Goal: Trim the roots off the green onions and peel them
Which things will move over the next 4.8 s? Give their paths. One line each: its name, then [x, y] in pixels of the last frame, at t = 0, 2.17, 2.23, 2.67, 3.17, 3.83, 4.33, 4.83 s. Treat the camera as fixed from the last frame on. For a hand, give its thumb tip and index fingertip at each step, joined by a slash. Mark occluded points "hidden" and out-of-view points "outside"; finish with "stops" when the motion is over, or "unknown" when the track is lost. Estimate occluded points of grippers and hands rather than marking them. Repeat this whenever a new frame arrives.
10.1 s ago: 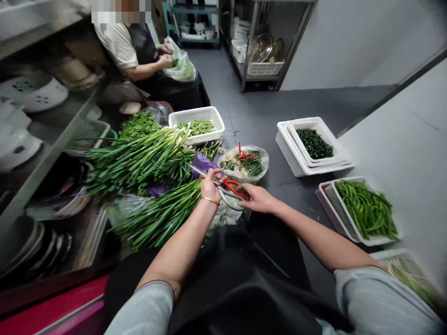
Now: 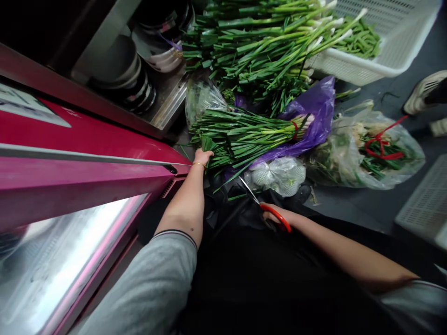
scissors with red and grey handles: [263, 206] [275, 202] [296, 209] outside outside [271, 188] [237, 154] [236, 157]
handful of green onion leaf tips: [207, 145] hidden hidden [371, 122] [369, 151] stops
right hand: [263, 217]/[260, 214] [264, 207]/[271, 208] [283, 216]/[289, 216] outside/[440, 245] outside [265, 197]/[257, 190] [233, 163]/[232, 162] unknown

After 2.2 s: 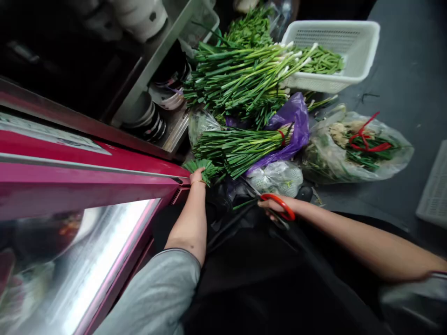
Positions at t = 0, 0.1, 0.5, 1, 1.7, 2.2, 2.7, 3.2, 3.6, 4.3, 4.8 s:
scissors with red and grey handles: [265, 199] [281, 202] [441, 241] outside [257, 185] [232, 164] [232, 167] [232, 170] [233, 175] [226, 167] [239, 177]
green onion bunch tied with red band: [242, 149] [242, 149] [242, 149] [242, 149] [249, 144] [245, 148] [246, 150] [245, 147] [248, 146] stops
handful of green onion leaf tips: hidden hidden [334, 124] [351, 147] stops
right hand: [257, 204]/[263, 206] [271, 209]/[277, 209] [438, 232]/[399, 213] outside/[433, 215] [251, 192]/[247, 189] [229, 172]/[229, 171] unknown

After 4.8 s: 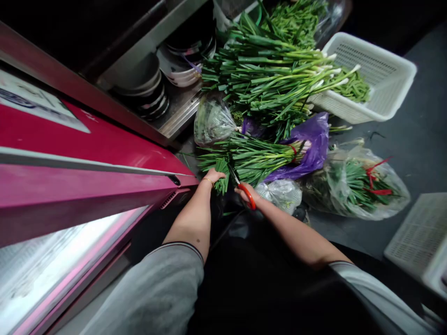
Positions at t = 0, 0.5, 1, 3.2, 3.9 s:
scissors with red and grey handles: [241, 188] [233, 181] [232, 175] [294, 216] [408, 259]
handful of green onion leaf tips: [219, 173] [215, 168] [217, 159] hidden [360, 192]
left hand: [224, 176]/[222, 174] [218, 172]/[217, 169] [222, 168]/[221, 161] unknown
right hand: [235, 191]/[235, 191] [225, 183]/[227, 186] [226, 181]/[225, 181] [283, 219]/[292, 224] [409, 250]/[394, 242]

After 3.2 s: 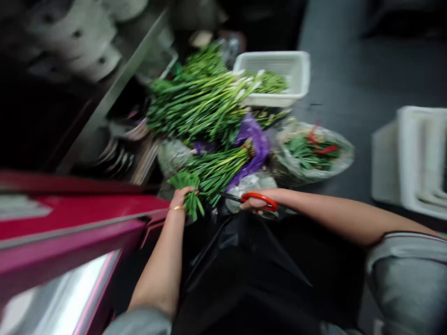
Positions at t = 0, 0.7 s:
scissors with red and grey handles: [248, 200] [363, 193]
right hand: [241, 206]/[249, 207] [357, 185]/[350, 184]

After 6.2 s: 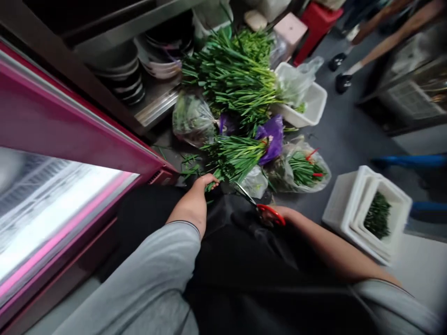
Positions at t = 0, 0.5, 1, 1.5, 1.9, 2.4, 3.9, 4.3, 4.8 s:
scissors with red and grey handles: [258, 207] [233, 189] [230, 184] [272, 208] [356, 223] [368, 235] [321, 178] [343, 183] [324, 188]
handful of green onion leaf tips: [213, 181] [210, 180] [209, 180] [207, 165] [282, 149] [311, 167] [303, 174] [299, 175] [299, 175]
left hand: [221, 180]/[219, 183] [220, 180]/[217, 182] [215, 182]/[213, 183] [217, 165]/[215, 169] [288, 159]/[278, 159] [308, 167]/[308, 158] [296, 180]/[301, 170] [285, 176]/[292, 172] [293, 178]/[299, 172]
right hand: [252, 207]/[252, 210] [230, 195]/[235, 195] [224, 184]/[224, 187] [267, 216]/[270, 217] [361, 220]/[340, 206] [370, 229]/[361, 219] [322, 176]/[329, 177] [337, 185]/[342, 184] [321, 188]/[325, 185]

